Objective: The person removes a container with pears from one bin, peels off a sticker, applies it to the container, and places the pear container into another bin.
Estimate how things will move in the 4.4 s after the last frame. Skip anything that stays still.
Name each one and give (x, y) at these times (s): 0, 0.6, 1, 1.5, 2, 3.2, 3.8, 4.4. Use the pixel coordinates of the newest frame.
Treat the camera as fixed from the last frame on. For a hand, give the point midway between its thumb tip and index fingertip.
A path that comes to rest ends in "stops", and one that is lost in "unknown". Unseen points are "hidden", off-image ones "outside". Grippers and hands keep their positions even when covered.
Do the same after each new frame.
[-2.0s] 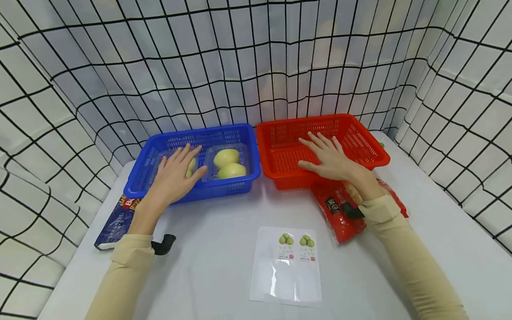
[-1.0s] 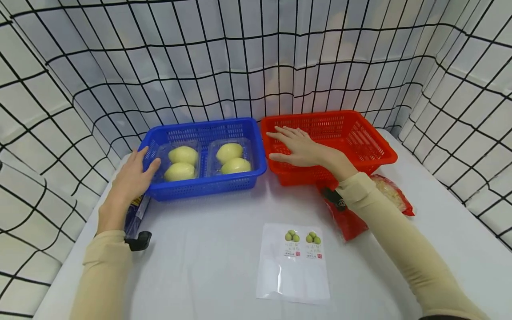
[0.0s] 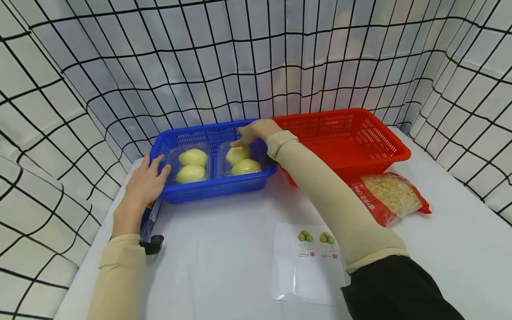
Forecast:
clear plastic container of two pears: (242, 161) (241, 161) (243, 154) (242, 153) (238, 148) (280, 245) (278, 274) (274, 271)
right hand: (227, 138) (225, 143) (227, 139) (227, 135) (229, 135) (278, 211) (256, 228) (252, 227)

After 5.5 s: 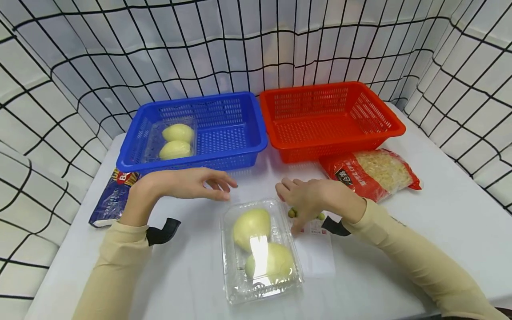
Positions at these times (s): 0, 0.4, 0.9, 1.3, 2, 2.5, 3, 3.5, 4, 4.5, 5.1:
clear plastic container of two pears: (260, 250) (259, 250) (259, 250) (259, 250) (260, 251) (259, 252) (259, 252) (260, 251) (260, 252) (265, 218) (336, 120)
white sticker with pear picture: (294, 218) (295, 218) (297, 218) (297, 205) (296, 172) (280, 198) (258, 234) (351, 112) stops
left hand: (223, 194) (227, 220) (227, 220) (226, 222) (226, 221) (226, 222) (226, 223) (224, 206) (196, 151) (195, 159) (194, 162)
right hand: (278, 215) (275, 216) (284, 216) (286, 201) (283, 177) (253, 235) (254, 238) (256, 193) (256, 209) (267, 179) (346, 84)

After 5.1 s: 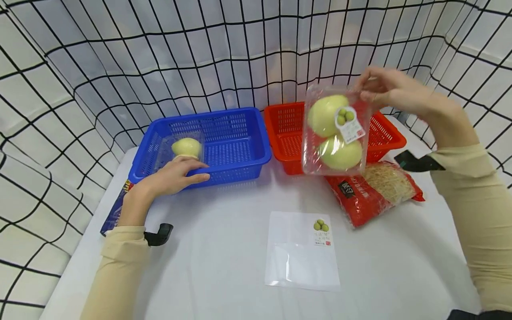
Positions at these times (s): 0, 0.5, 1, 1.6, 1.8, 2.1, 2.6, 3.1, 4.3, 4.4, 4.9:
clear plastic container of two pears: (336, 132) (351, 121) (344, 130) (343, 133) stops
left hand: (201, 172) (201, 173) (201, 173) (201, 173) (200, 173) (200, 173) (161, 151) (132, 157) stops
right hand: (345, 97) (353, 90) (341, 106) (339, 115) (339, 118) (340, 118) (339, 119) (294, 111) (173, 138) (174, 138) (178, 135)

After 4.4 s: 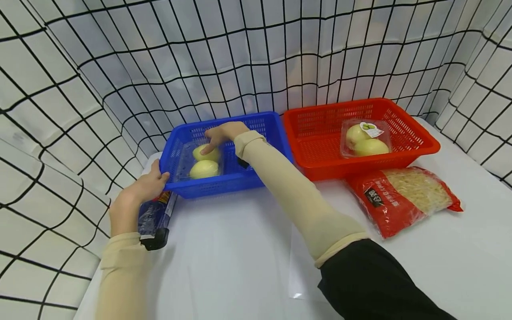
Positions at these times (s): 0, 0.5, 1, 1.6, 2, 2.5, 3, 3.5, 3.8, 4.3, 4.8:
clear plastic container of two pears: (203, 161) (205, 156) (216, 147) (255, 123) (291, 205) (307, 271) (306, 269) stops
white sticker with pear picture: (348, 242) (348, 242) (348, 242) (348, 242) (348, 242) (348, 242) (348, 242) (348, 242) (348, 242) (342, 236) (344, 209)
left hand: (152, 165) (154, 164) (153, 165) (154, 165) (153, 165) (152, 165) (155, 163) (221, 166) (259, 203) (269, 233) (268, 232)
right hand: (194, 143) (199, 140) (209, 127) (264, 101) (286, 169) (292, 229) (289, 228) (319, 218) (331, 234) (334, 237) (335, 207)

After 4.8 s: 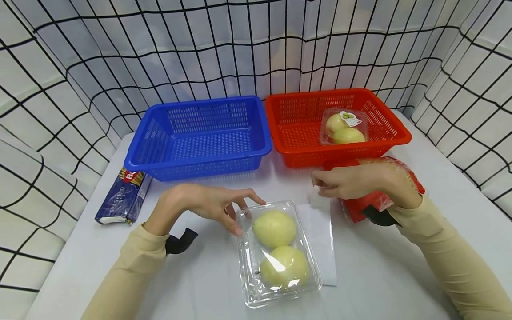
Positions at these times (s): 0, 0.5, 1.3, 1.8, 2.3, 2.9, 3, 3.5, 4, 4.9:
clear plastic container of two pears: (278, 252) (278, 251) (279, 252) (280, 252) (279, 252) (281, 250) (281, 248) (287, 238) (298, 199) (305, 103)
white sticker with pear picture: (318, 196) (324, 175) (297, 205) (273, 233) (280, 233) stops
left hand: (244, 218) (244, 218) (244, 217) (244, 217) (243, 215) (207, 159) (201, 160) (193, 154) unknown
right hand: (311, 195) (314, 176) (264, 243) (272, 240) (269, 203) (275, 211) (276, 209) (282, 198) (308, 163) (310, 78)

